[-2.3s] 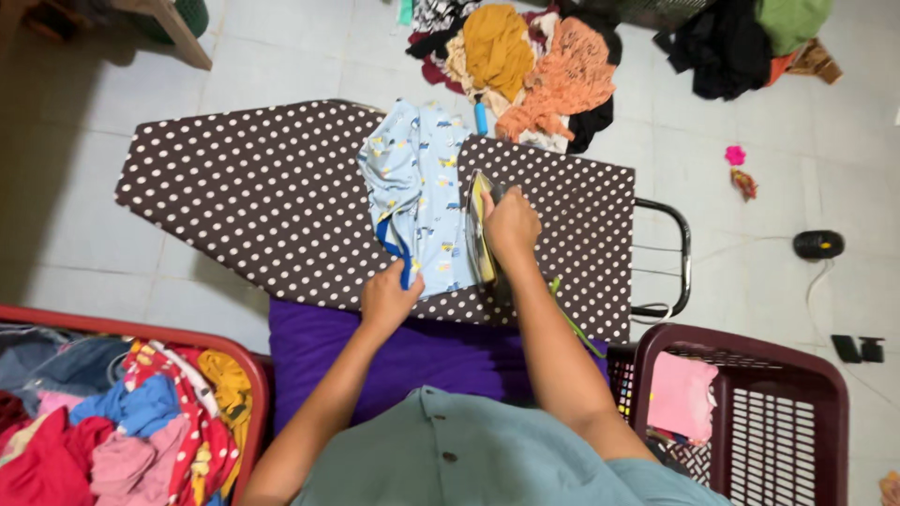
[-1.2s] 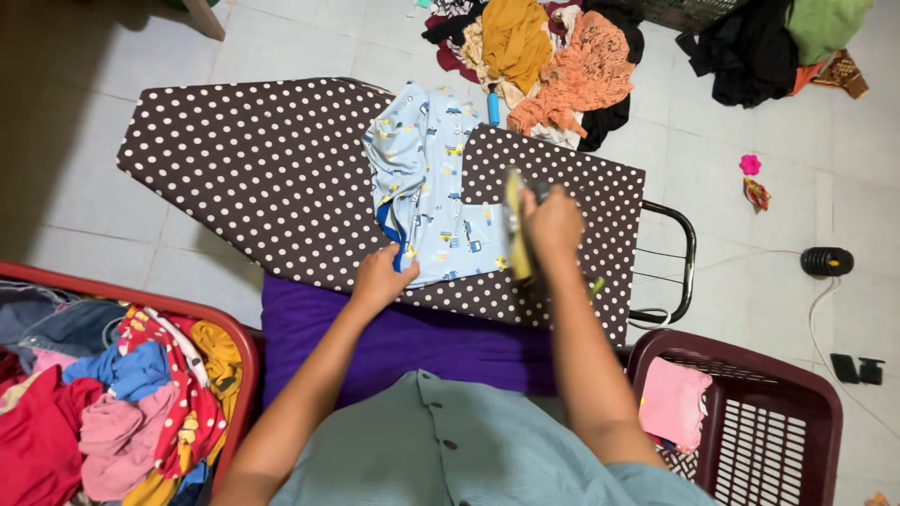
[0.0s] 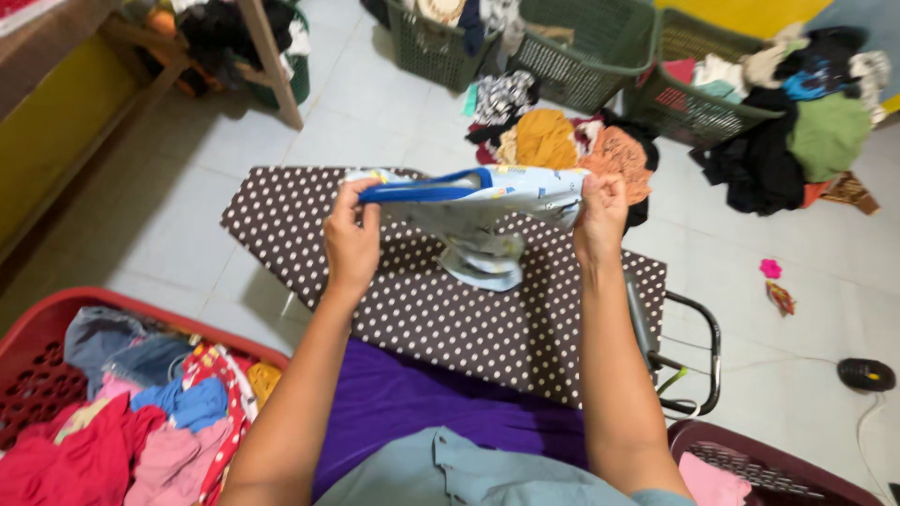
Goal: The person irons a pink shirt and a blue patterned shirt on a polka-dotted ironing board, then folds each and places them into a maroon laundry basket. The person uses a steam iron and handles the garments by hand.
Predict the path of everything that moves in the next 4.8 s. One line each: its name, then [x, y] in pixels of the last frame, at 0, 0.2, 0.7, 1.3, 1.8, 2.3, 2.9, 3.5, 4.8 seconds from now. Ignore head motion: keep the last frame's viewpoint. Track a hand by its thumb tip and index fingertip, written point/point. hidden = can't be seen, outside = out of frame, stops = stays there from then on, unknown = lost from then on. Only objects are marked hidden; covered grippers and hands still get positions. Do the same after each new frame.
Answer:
light blue patterned shirt: [471, 214] [459, 201] [420, 241] [428, 240] stops
gray and yellow steam iron: [636, 312] [636, 312] [636, 312] [636, 312] [636, 312] [636, 312] [636, 312] [636, 312] [618, 275]
left hand: [373, 202]/[373, 181] [358, 212]/[357, 190] [429, 315]/[419, 305] [455, 313]/[437, 306] [437, 343]/[407, 319] [430, 342]/[413, 334] [431, 344]/[415, 334] [501, 295]/[506, 287] [526, 304]/[532, 287]
right hand: [590, 176]/[596, 181] [600, 198]/[621, 197] [518, 304]/[526, 294] [518, 295]/[516, 313] [520, 316]/[517, 312] [530, 308]/[524, 309] [525, 312]/[536, 301] [518, 322]/[542, 296] [608, 278]/[637, 280]

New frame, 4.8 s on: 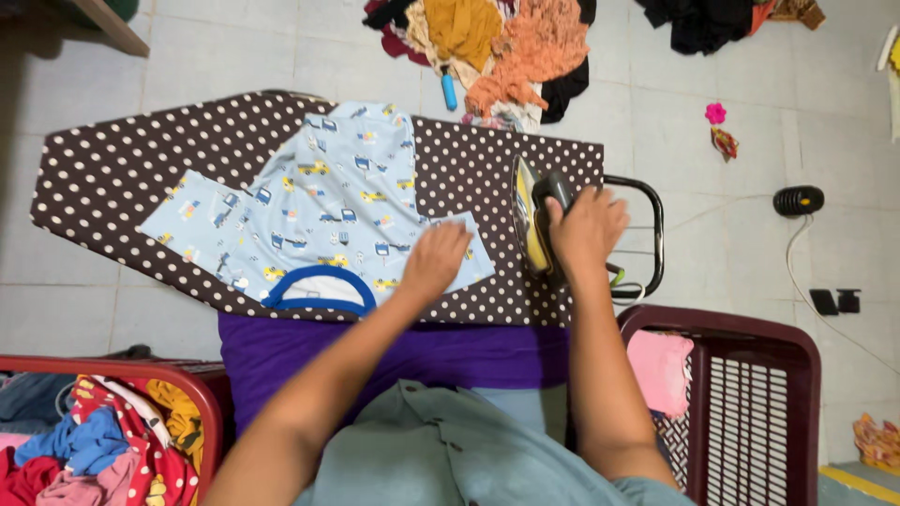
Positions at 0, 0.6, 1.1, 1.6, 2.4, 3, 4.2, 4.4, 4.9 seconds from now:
light blue patterned shirt: [335, 208] [332, 212] [332, 213] [334, 210] [335, 211] [334, 215] [393, 288] stops
gray and yellow steam iron: [546, 218] [458, 287] [448, 277] [455, 261] [448, 280] [576, 210] [566, 215] [555, 212] [454, 240]
left hand: [464, 250]/[467, 229] [399, 266]/[402, 235] [396, 263]/[386, 225] [396, 264]/[388, 226] [392, 260]/[386, 223] [382, 309]/[393, 280] [362, 225]/[356, 224] [362, 231]/[354, 231] [352, 234]/[347, 234]
right hand: [548, 203]/[581, 198] [450, 262]/[480, 257] [445, 252]/[472, 252] [453, 235]/[479, 238] [440, 262]/[471, 255] [515, 214]/[560, 166] [554, 187]/[590, 185] [546, 180]/[573, 185] [432, 225]/[457, 219]

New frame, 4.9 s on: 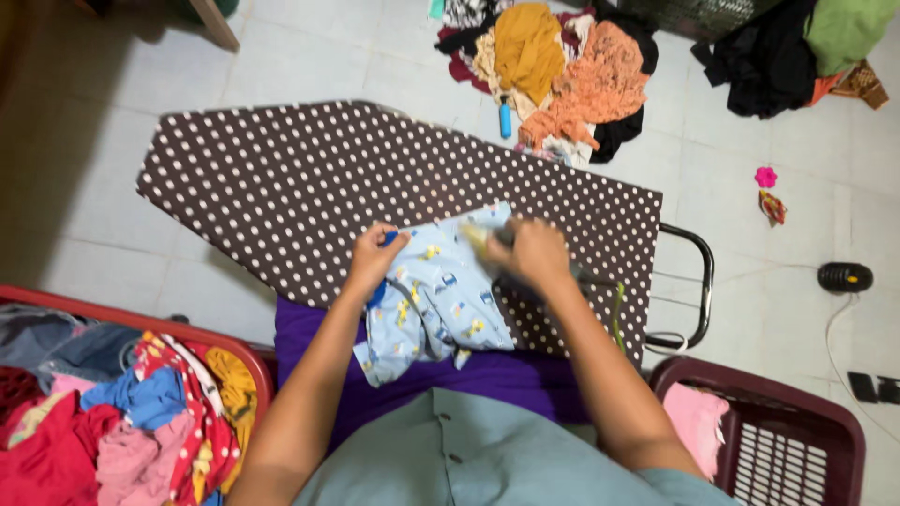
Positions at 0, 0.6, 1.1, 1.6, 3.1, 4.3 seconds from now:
light blue patterned shirt: [436, 295] [431, 294] [430, 300] [436, 299] [440, 331] [474, 222]
gray and yellow steam iron: [512, 260] [513, 274] [503, 282] [560, 261] [672, 272] [672, 272]
left hand: [408, 239]/[403, 239] [405, 239]/[402, 239] [404, 239]/[400, 239] [420, 243]/[394, 241] [326, 236]/[341, 226] [349, 266]/[350, 258]
right hand: [491, 242]/[514, 240] [491, 260]/[511, 255] [481, 261]/[506, 257] [552, 233]/[573, 236] [547, 341]/[546, 337] [576, 316]/[573, 307]

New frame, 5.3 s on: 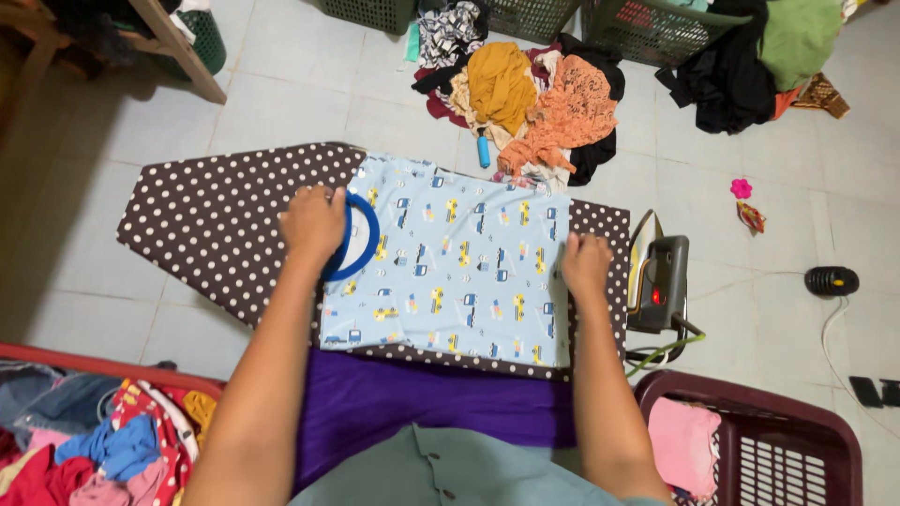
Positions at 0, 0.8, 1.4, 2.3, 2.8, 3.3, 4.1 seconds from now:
light blue patterned shirt: [450, 263] [457, 252] [458, 245] [445, 255] [443, 260] [446, 253] [444, 250]
gray and yellow steam iron: [657, 277] [657, 277] [657, 277] [655, 260] [619, 246] [467, 311] [469, 315]
left hand: [342, 191]/[326, 197] [437, 200]/[438, 171] [436, 234]/[441, 205] [424, 366]/[401, 367] [349, 322]/[348, 321] [334, 296]/[321, 299] [331, 293]/[327, 298]
right hand: [572, 235]/[578, 241] [484, 215]/[498, 187] [521, 250]/[544, 223] [642, 279]/[670, 273] [619, 236]/[635, 244] [416, 316]/[443, 303] [429, 338]/[452, 321]

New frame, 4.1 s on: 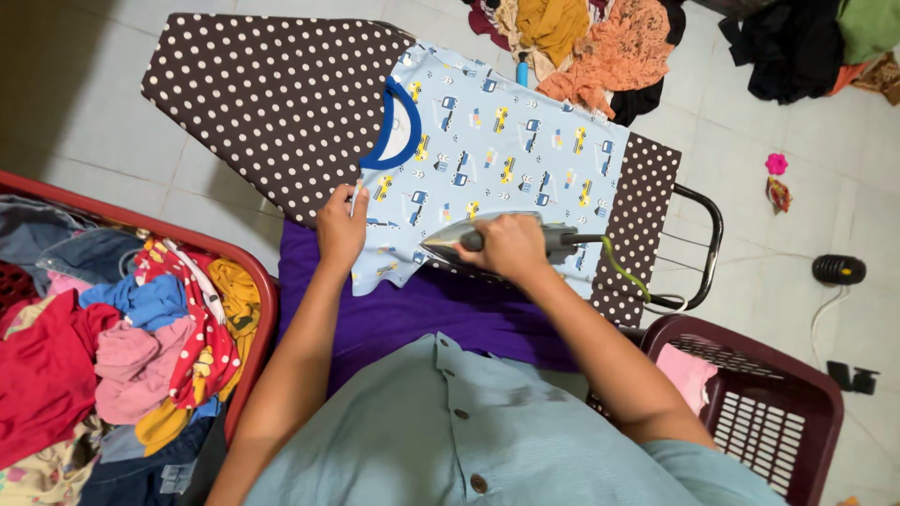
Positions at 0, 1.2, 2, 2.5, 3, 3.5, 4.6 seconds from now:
gray and yellow steam iron: [492, 246] [558, 250] [428, 205] [407, 195] [430, 189] [457, 206] [518, 238]
left hand: [367, 190]/[361, 196] [368, 189]/[361, 196] [359, 219]/[336, 205] [358, 221]/[338, 215] [359, 222]/[338, 214] [358, 221]/[337, 213] [365, 221]/[331, 205]
right hand: [463, 250]/[487, 238] [528, 246]/[547, 234] [380, 192]/[412, 182] [360, 177]/[395, 173] [387, 183]/[421, 176] [422, 208]/[449, 197] [496, 216]/[518, 217]

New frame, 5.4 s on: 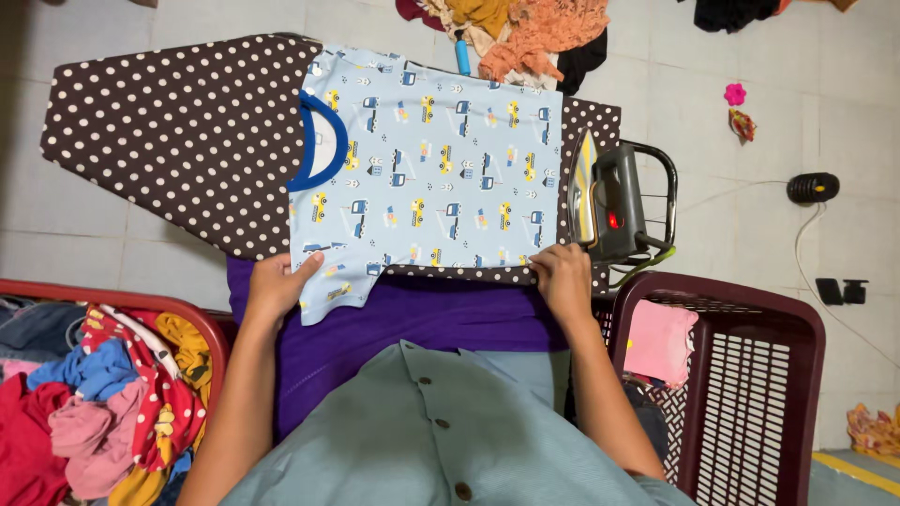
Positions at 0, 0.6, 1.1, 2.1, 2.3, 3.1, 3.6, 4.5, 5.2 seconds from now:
light blue patterned shirt: [429, 166] [427, 204] [428, 208] [424, 191] [421, 201] [403, 200] [424, 201] [430, 223] [453, 52]
gray and yellow steam iron: [606, 200] [592, 189] [556, 167] [448, 146] [454, 151] [387, 148] [519, 159] [629, 213] [629, 213]
left hand: [319, 259]/[317, 264] [349, 232]/[335, 234] [416, 199]/[407, 157] [340, 105]/[300, 108] [338, 114]/[316, 108] [295, 153]/[289, 158] [320, 143]/[294, 136] [342, 129]/[328, 150] [309, 33]/[316, 20]
right hand: [530, 263]/[531, 258] [599, 137]/[625, 151] [521, 147]/[545, 152] [411, 126]/[442, 122] [412, 133]/[440, 131] [335, 127]/[370, 123] [485, 130]/[515, 128] [530, 158]/[529, 140] [599, 109]/[598, 101]

